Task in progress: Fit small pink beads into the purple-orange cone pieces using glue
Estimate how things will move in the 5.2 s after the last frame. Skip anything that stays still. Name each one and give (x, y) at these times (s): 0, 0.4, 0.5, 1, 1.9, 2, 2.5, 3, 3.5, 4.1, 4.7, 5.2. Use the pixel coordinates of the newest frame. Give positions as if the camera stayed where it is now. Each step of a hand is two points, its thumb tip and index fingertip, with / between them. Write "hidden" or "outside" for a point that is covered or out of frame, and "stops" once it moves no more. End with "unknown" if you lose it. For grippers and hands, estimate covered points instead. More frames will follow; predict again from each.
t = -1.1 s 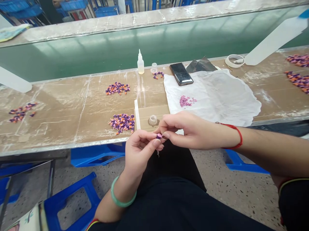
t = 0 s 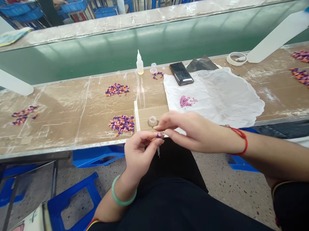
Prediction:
purple-orange cone piece: (160, 135) (146, 125) (134, 122) hidden hidden hidden hidden hidden hidden hidden hidden hidden
purple-orange cone piece: hidden hidden hidden hidden (141, 100) (141, 102) (144, 110) (151, 127) (158, 131) (168, 131) (182, 131) (181, 130)
small pink bead: hidden hidden hidden hidden hidden hidden hidden hidden hidden hidden (190, 129) (183, 127)
left hand: (161, 137)/(159, 137) (143, 126)/(145, 127) (134, 122)/(134, 123) (120, 95)/(118, 97) (141, 103)/(138, 105) (141, 104)/(138, 106) (145, 113)/(144, 111) (151, 127)/(148, 127) (157, 128)/(158, 130) (183, 127)/(183, 132) (184, 129)/(180, 134) (180, 125)/(181, 130)
right hand: (167, 130)/(164, 131) (181, 111)/(179, 115) (180, 110)/(181, 114) (183, 106)/(186, 112) (192, 109)/(195, 117) (193, 109)/(195, 116) (193, 103)/(194, 106) (188, 107)/(189, 109) (186, 107)/(186, 110) (188, 123)/(188, 129) (190, 128)/(192, 133) (184, 127)/(181, 128)

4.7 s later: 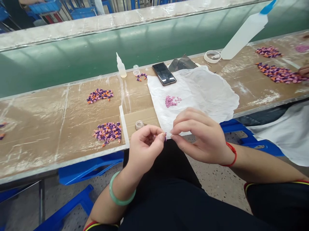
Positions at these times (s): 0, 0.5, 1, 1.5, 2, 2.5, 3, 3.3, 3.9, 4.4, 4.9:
purple-orange cone piece: (165, 137) (164, 136) (162, 134) (162, 133) (161, 136) (157, 138) (140, 141) (138, 142) (129, 142) (138, 146) (141, 145)
small pink bead: (171, 135) (165, 133) (164, 133) (163, 133) (162, 133) hidden hidden hidden (135, 135) (142, 145) (142, 144)
left hand: (166, 134)/(164, 140) (163, 131)/(165, 135) (162, 131)/(164, 134) (165, 128)/(160, 133) (161, 133)/(159, 139) (157, 137)/(154, 142) (142, 143)/(139, 144) (141, 145)/(138, 145) (132, 145)/(128, 144) (140, 151)/(136, 150) (143, 149)/(140, 149)
right hand: (171, 133)/(173, 139) (166, 132)/(163, 135) (166, 126)/(168, 129) (162, 128)/(164, 133) (163, 132)/(165, 136) (160, 133)/(162, 138) (144, 121)/(147, 123) (141, 122)/(145, 123) (134, 136)/(140, 137) (144, 142)/(148, 148) (146, 143)/(151, 149)

